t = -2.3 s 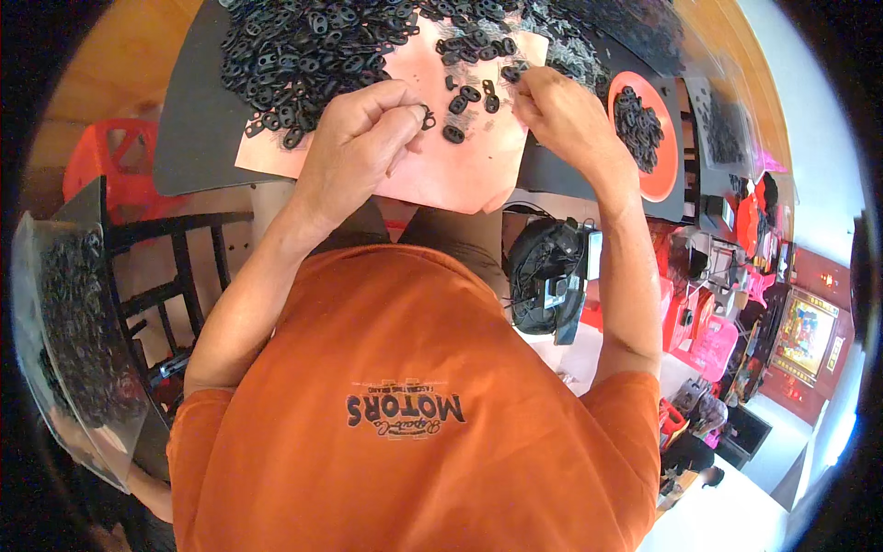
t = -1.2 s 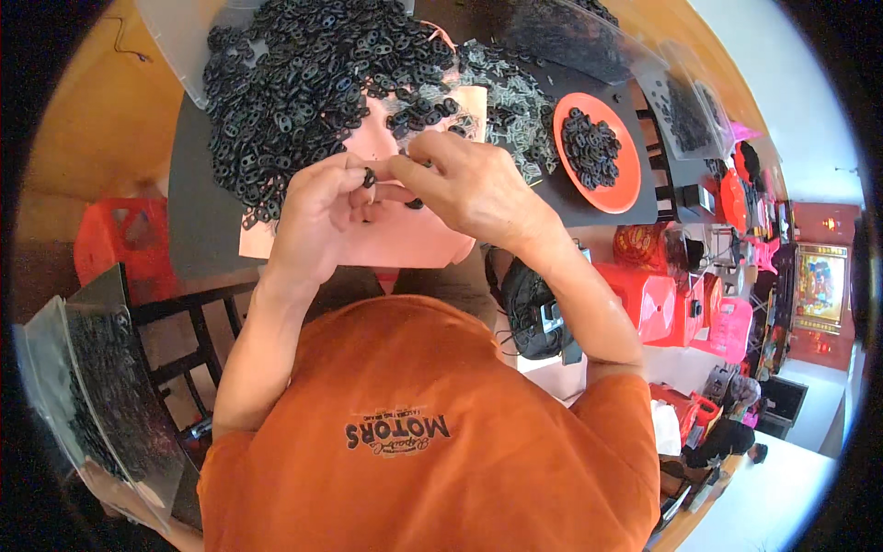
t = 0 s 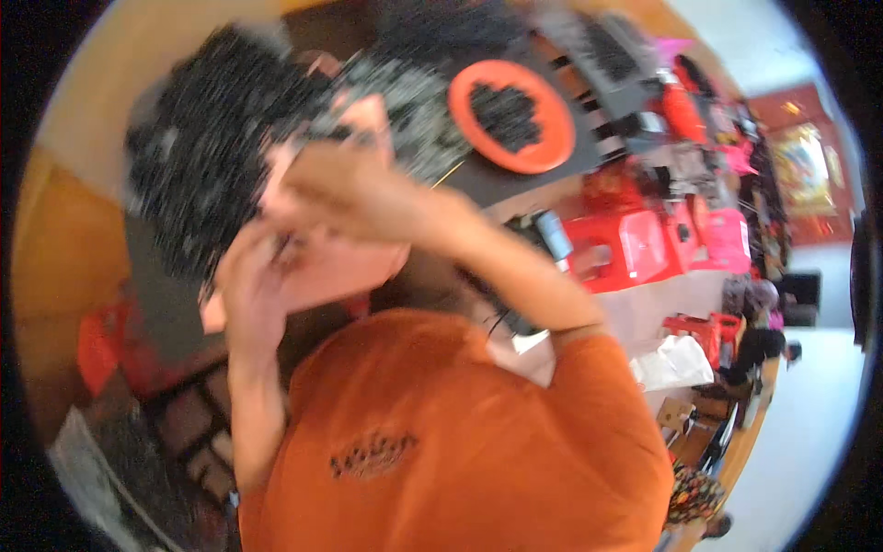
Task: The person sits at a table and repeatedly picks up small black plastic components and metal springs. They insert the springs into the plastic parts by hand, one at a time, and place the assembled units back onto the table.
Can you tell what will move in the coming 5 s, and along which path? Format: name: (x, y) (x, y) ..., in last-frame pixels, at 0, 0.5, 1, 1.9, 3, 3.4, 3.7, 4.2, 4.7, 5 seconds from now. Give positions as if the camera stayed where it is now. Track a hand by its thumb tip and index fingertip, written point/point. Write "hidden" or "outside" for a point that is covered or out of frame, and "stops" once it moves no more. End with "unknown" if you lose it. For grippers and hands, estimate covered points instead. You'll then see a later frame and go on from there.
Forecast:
black plastic cord-lock plunger: (284, 244) (303, 234) (304, 233) (309, 230) (311, 230) (316, 230) (318, 235) (311, 237) stops
small metal spring: hidden (298, 210) (299, 223) (303, 221) (309, 221) (310, 225) hidden hidden hidden hidden
left hand: (268, 239)/(293, 224) (295, 238)/(311, 245) (298, 239)/(305, 255) (302, 234)/(311, 249) (302, 234)/(314, 243) (307, 236)/(319, 241) (309, 238)/(318, 244) (303, 240)/(310, 251) stops
right hand: (308, 206)/(297, 189) (303, 208)/(313, 208) (297, 220)/(311, 222) (303, 220)/(314, 220) (311, 219)/(319, 223) (315, 225)/(322, 223) (310, 226)/(320, 222) (313, 226)/(317, 224) (312, 235)/(317, 230) (317, 235)/(321, 236)

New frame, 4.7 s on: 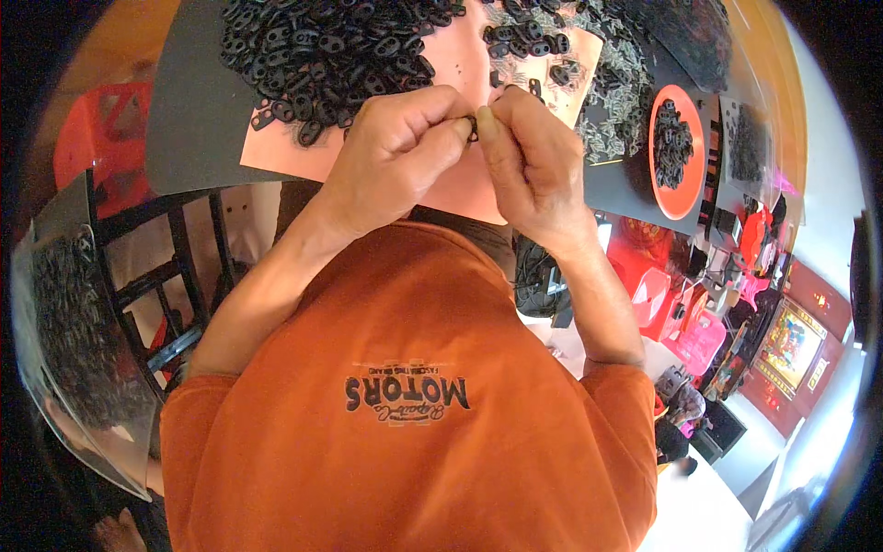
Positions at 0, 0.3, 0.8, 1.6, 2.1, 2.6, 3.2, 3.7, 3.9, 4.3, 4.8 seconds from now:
black oval cord-lock housing: hidden hidden hidden (463, 66) (463, 66) (476, 63) (472, 78) (462, 104) (470, 107) (482, 112) (501, 119)
right hand: (480, 125)/(487, 124) (482, 129)/(486, 133) (539, 75)/(531, 67) (485, 41)/(473, 23) (484, 77)/(492, 55) (485, 70)/(498, 55) (474, 78)/(486, 84) (472, 93)/(461, 106) (464, 103)/(453, 116) (477, 100)/(468, 117) (518, 104)/(505, 137)

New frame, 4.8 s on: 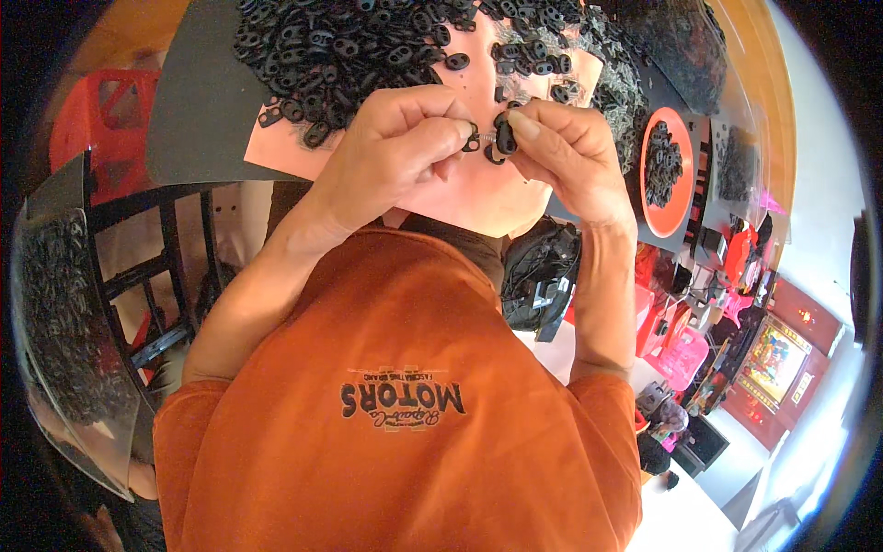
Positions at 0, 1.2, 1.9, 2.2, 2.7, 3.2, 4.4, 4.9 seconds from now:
black plastic cord-lock plunger: (472, 138) (462, 131) (473, 135) (475, 136) (475, 136) (480, 134) (488, 148) (488, 155)
black oval cord-lock housing: (505, 135) (504, 122) (502, 132) (488, 129) (484, 134) (490, 123) (493, 140) (493, 147)
left hand: (464, 128)/(458, 153) (447, 117)/(449, 145) (460, 122)/(461, 146) (467, 135)/(467, 150) (467, 136)/(459, 157) (468, 127)/(477, 140) (479, 134)/(475, 155) (479, 142)/(457, 167)
right hand: (522, 121)/(507, 152) (514, 106)/(500, 129) (510, 117)/(498, 138) (497, 115)/(490, 133) (490, 119)/(487, 141) (461, 153)/(488, 116) (480, 163)/(501, 139) (486, 170)/(505, 181)

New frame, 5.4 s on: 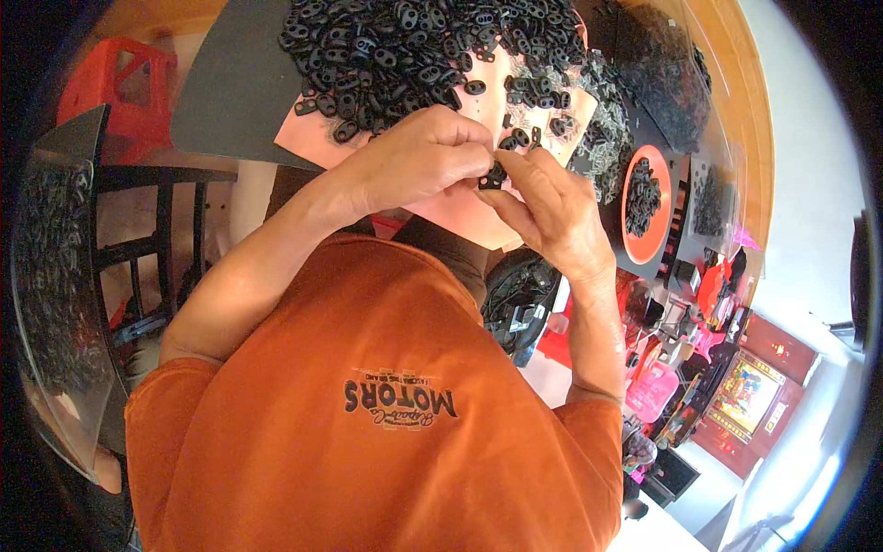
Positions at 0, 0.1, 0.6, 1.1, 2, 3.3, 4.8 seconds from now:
right hand: (491, 196)/(502, 160) (492, 196)/(502, 162) (476, 192)/(502, 159) (484, 188)/(495, 201) (482, 200)/(500, 171) (510, 181)/(511, 175) outside/(627, 534)

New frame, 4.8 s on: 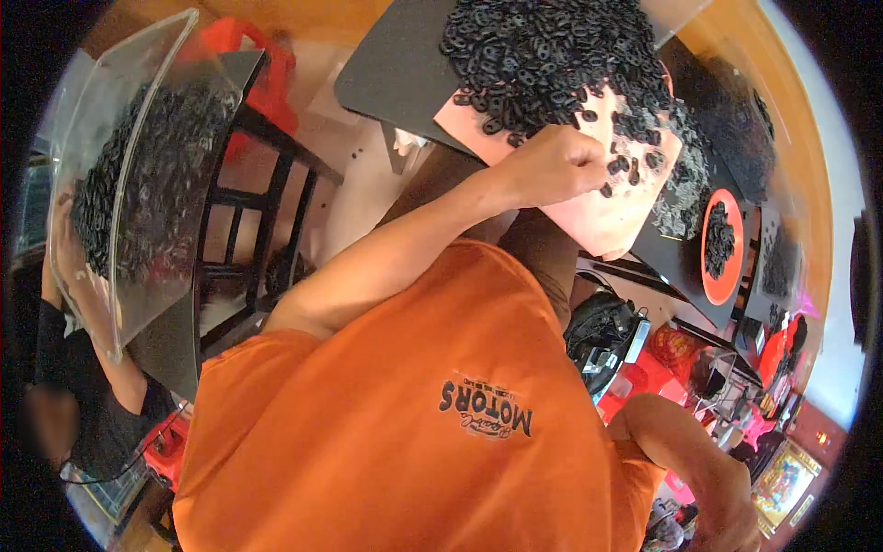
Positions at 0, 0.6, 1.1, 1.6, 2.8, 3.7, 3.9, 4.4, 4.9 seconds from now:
black plastic cord-lock plunger: hidden hidden hidden hidden (580, 133) (608, 134) (603, 184) (592, 193) (599, 192)
left hand: (599, 174)/(581, 182) (597, 188)/(578, 192) (591, 192)/(568, 192) (585, 200)/(568, 199) (587, 199)/(567, 197) (600, 175)/(588, 182) (602, 178)/(589, 179) (582, 192)/(574, 192) (595, 186)/(580, 191)
right hand: (714, 533)/(719, 500) (738, 506)/(742, 468) (624, 125)/(621, 111) (589, 109)/(592, 96) (598, 137)/(600, 125) (614, 143)/(617, 145) (610, 188)/(609, 192) (631, 194)/(630, 181) (650, 121)/(648, 105)

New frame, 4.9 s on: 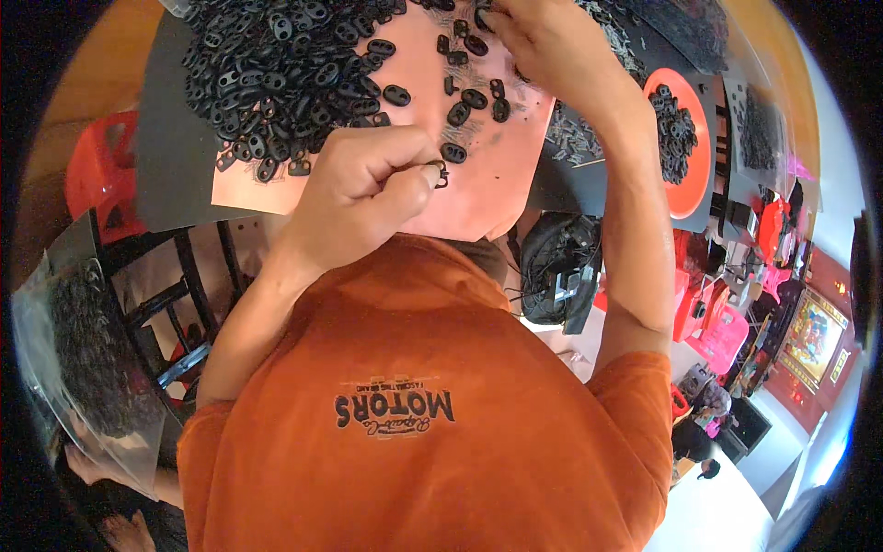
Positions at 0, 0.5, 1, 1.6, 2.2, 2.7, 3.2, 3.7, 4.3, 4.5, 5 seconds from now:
black plastic cord-lock plunger: (437, 174) (432, 163) (443, 150) (437, 153) (434, 155) (431, 153) (428, 154) stops
left hand: (426, 172)/(410, 185) (418, 169)/(412, 173) (431, 157)/(425, 157) (420, 164)/(414, 166) (416, 163)/(411, 167) (416, 163)/(414, 163) (414, 163)/(410, 164) (410, 164)/(408, 164) (410, 159)/(404, 163) stops
right hand: (506, 20)/outside (457, 70)/(447, 44) (502, 45)/(490, 18) (502, 42)/(490, 22) (513, 60)/(518, 55) (405, 62)/(422, 53) (476, 43)/(482, 31) (491, 73)/(511, 49) (491, 100)/(507, 71) (504, 82)/(518, 60) (480, 97)/(494, 84)

